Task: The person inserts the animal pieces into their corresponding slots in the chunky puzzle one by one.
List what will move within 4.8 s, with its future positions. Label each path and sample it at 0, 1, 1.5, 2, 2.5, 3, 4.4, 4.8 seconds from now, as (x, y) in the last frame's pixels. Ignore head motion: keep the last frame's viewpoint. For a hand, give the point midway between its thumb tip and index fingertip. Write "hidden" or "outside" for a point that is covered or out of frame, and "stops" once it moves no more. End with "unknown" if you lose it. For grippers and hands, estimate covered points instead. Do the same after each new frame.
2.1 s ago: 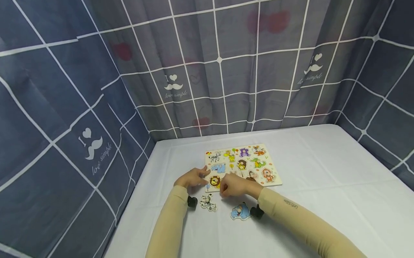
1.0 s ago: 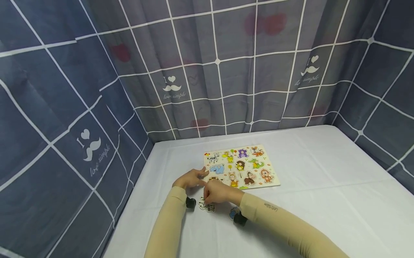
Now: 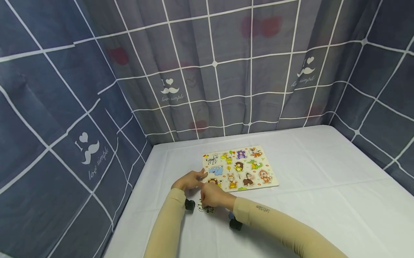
zebra puzzle piece: (206, 208) (205, 208) (205, 207) (206, 206) (208, 203) (209, 198) (213, 183) (214, 180)
right hand: (201, 207) (201, 206) (204, 207) (205, 206) (206, 204) (209, 198) (214, 183) (214, 180)

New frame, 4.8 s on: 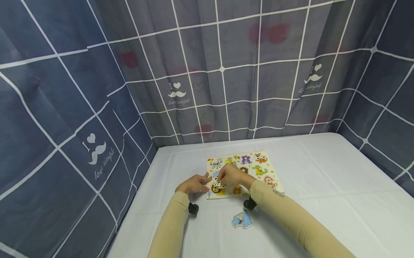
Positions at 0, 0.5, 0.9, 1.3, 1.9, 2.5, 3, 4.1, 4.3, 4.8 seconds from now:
zebra puzzle piece: (219, 184) (220, 180) (220, 177) (220, 176) (219, 174) (218, 171) (217, 168) (216, 166) stops
right hand: (219, 184) (219, 180) (220, 177) (221, 176) (220, 174) (219, 172) (218, 170) (218, 167) stops

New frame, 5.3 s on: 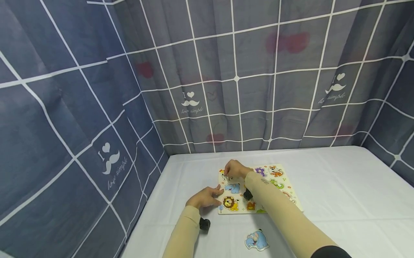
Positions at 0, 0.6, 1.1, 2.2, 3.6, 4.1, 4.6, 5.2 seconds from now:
right hand: (227, 178) (229, 178) (237, 178) (251, 180) (251, 222) (253, 236) (252, 239) (253, 242)

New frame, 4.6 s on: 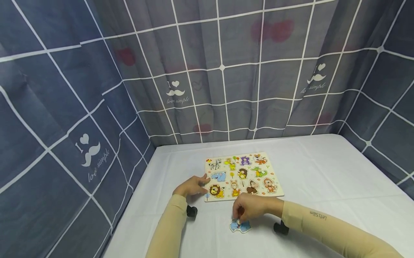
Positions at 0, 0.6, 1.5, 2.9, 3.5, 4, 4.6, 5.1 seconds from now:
blue elephant puzzle piece: (240, 226) (240, 226) (240, 226) (239, 212) (237, 206) (236, 200) (236, 198) (233, 194)
right hand: (237, 225) (238, 228) (238, 229) (237, 214) (236, 208) (235, 202) (235, 199) (232, 196)

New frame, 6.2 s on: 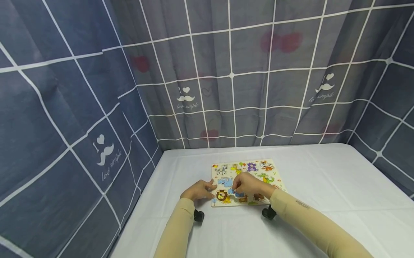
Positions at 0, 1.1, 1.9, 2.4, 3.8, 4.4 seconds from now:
blue elephant puzzle piece: (236, 193) (233, 188) (229, 183) (228, 182) (224, 182) hidden
right hand: (234, 194) (231, 190) (228, 185) (227, 182) (223, 183) unknown

